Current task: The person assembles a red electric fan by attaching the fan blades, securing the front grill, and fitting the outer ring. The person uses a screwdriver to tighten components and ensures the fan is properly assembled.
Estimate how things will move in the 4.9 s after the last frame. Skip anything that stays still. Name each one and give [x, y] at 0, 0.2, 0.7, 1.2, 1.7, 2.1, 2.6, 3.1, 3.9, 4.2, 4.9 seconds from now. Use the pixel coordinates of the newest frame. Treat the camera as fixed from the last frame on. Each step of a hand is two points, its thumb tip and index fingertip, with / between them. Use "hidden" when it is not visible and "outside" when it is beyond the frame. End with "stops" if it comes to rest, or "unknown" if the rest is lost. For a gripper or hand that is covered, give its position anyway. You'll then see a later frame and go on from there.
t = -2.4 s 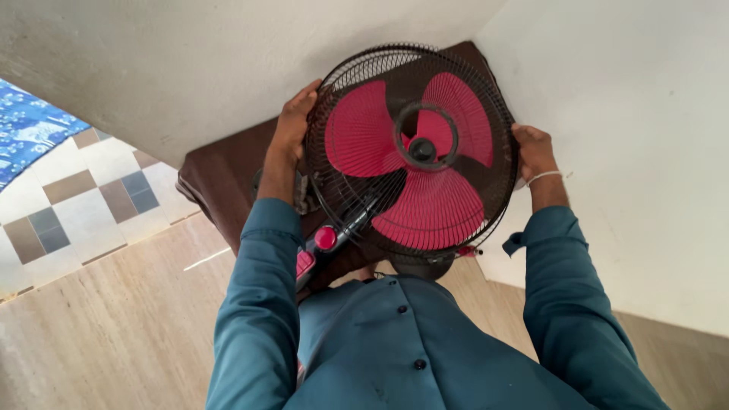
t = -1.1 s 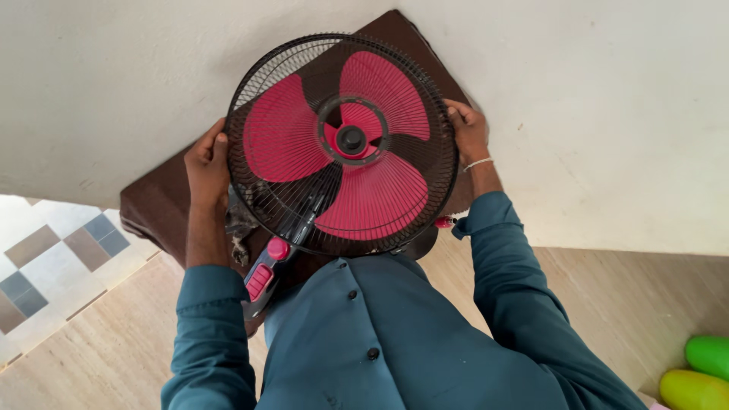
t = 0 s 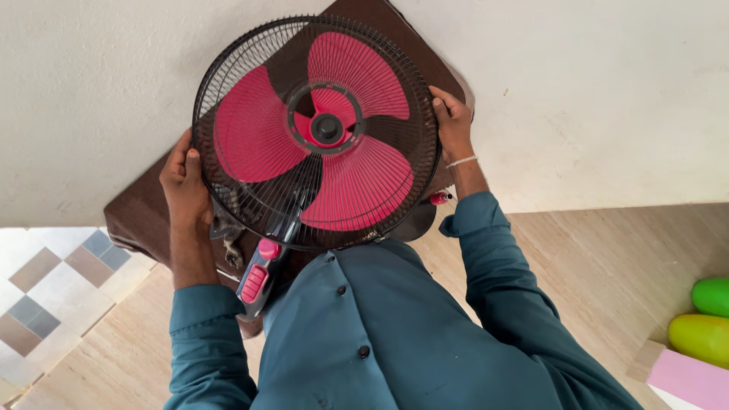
left hand: [195, 147]/[193, 130] [201, 144]/[196, 128] [200, 136]/[196, 115] [184, 141]/[180, 123] [184, 138]/[191, 125] [198, 141]/[190, 118] [214, 156]/[195, 115] [235, 174]/[194, 122] [242, 173]/[207, 125] [241, 175]/[211, 126] [215, 186]/[194, 149]
right hand: [434, 98]/[430, 89] [441, 106]/[437, 95] [441, 122]/[434, 111] [406, 181]/[402, 159] [398, 193]/[399, 158] [391, 198]/[411, 160] [383, 199]/[386, 179] [376, 204]/[383, 187] [378, 209]/[382, 195] [385, 211]/[386, 190] [391, 223]/[388, 212]

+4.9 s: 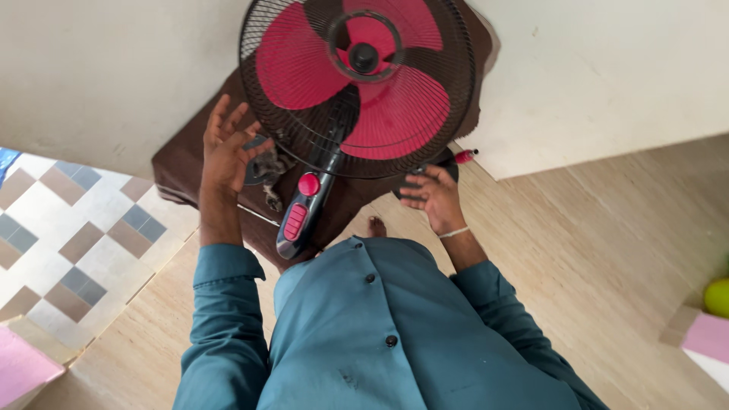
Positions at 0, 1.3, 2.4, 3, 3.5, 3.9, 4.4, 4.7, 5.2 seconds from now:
thin metal screwdriver: [257, 214] [264, 212] [177, 185] [350, 232] [403, 233] [407, 232] [402, 230] [385, 223] [388, 205]
left hand: [249, 134]/[227, 96] [263, 207]/[256, 218] [172, 177]/[175, 180] [352, 240]/[355, 232] [402, 237]/[407, 224] [414, 237]/[422, 229] [392, 238]/[399, 231] [380, 230]/[384, 225] [382, 211]/[382, 207]
right hand: [423, 180]/[420, 169] [340, 240]/[330, 233] [382, 243]/[373, 232] [454, 212]/[449, 207] [435, 229]/[424, 229] [427, 224]/[421, 218] [424, 212]/[420, 214] [433, 200]/[430, 205] [461, 153]/[462, 148]

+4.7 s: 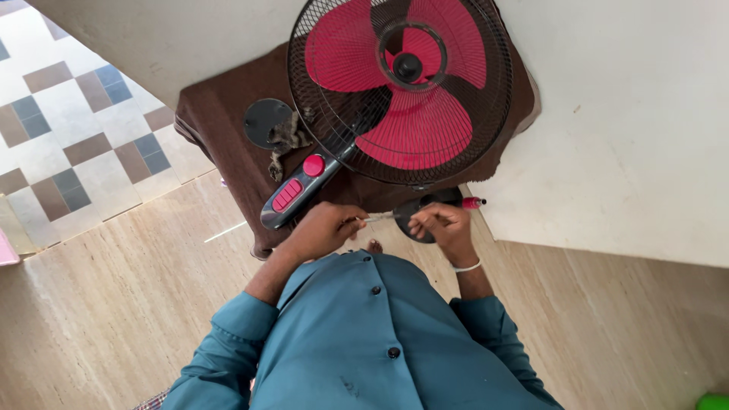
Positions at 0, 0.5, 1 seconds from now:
thin metal screwdriver: [371, 219] [380, 203] [382, 200]
left hand: [364, 224]/[369, 221] [372, 208]/[373, 205] [379, 205]/[380, 200]
right hand: [421, 214]/[416, 219] [459, 180]/[461, 176] [458, 178]/[451, 173]

